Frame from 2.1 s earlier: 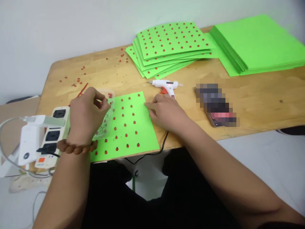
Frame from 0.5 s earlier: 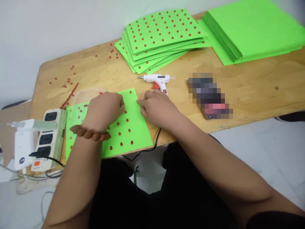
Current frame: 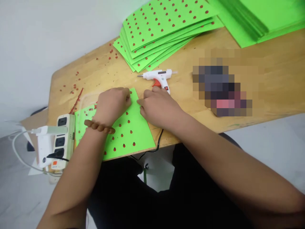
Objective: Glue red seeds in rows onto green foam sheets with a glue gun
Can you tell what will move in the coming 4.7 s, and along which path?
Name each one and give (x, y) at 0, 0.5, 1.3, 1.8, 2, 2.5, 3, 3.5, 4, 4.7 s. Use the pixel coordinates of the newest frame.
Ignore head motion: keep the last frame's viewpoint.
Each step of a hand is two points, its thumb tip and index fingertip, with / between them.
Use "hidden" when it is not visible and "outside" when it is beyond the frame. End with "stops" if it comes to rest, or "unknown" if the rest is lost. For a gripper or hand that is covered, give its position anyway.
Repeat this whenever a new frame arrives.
left hand: (126, 99)/(126, 101) (127, 100)/(128, 102) (126, 100)/(127, 102) (129, 101)/(130, 103) (130, 101)/(130, 104) (130, 103)/(129, 104) (124, 102)/(128, 101) (125, 106)/(130, 102) (80, 95)/(79, 97) (99, 111)/(100, 108)

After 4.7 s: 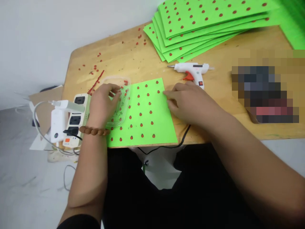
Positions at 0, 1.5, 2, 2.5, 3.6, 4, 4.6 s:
left hand: (119, 94)/(120, 92) (150, 99)/(153, 97) (148, 101)/(151, 102) (148, 102)/(152, 101) (154, 103)/(156, 103) (155, 105)/(158, 105) (156, 104)/(159, 105)

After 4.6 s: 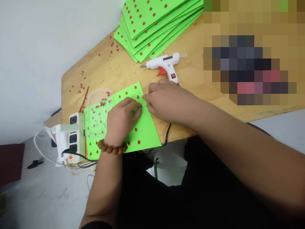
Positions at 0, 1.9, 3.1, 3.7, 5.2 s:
left hand: (138, 108)/(141, 108) (102, 104)/(106, 100) (130, 110)/(132, 109) (128, 105)/(133, 104) (133, 109)/(139, 108)
right hand: (149, 103)/(148, 102) (152, 105)/(150, 102) (151, 105)/(150, 100) (151, 103)/(154, 108) (153, 104)/(155, 107)

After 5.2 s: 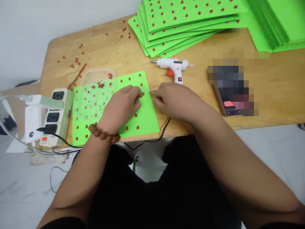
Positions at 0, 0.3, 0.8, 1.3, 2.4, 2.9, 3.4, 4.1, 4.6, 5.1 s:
left hand: (134, 100)/(140, 99) (138, 99)/(144, 98) (141, 99)/(141, 102) (139, 101)/(140, 104) (137, 103)/(140, 105) (142, 103)/(142, 106) (139, 103)/(142, 106) (137, 105)/(143, 102) (133, 100)/(135, 101) unknown

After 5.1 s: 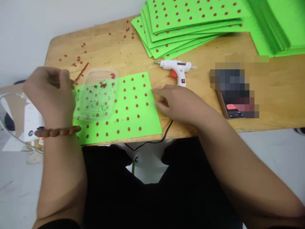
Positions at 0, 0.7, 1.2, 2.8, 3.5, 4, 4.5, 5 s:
clear plastic seed container: (98, 94) (96, 98) (79, 81) (107, 57) stops
right hand: (159, 102)/(154, 100) (176, 86)/(182, 78) (166, 87)/(164, 85) (166, 82)/(163, 84) (162, 88)/(158, 89) (158, 97)/(154, 96) (158, 98)/(154, 95) (156, 101)/(150, 99)

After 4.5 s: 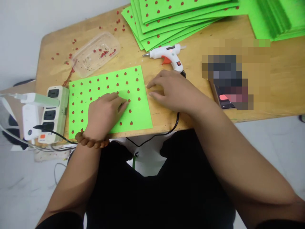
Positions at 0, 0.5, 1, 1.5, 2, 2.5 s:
left hand: (127, 102)/(122, 108) (128, 104)/(128, 108) (134, 108)/(134, 112) (135, 108)/(135, 111) (138, 109)/(137, 112) (139, 111)/(135, 115)
right hand: (151, 93)/(147, 90) (149, 96)/(144, 94) (148, 102)/(146, 97) stops

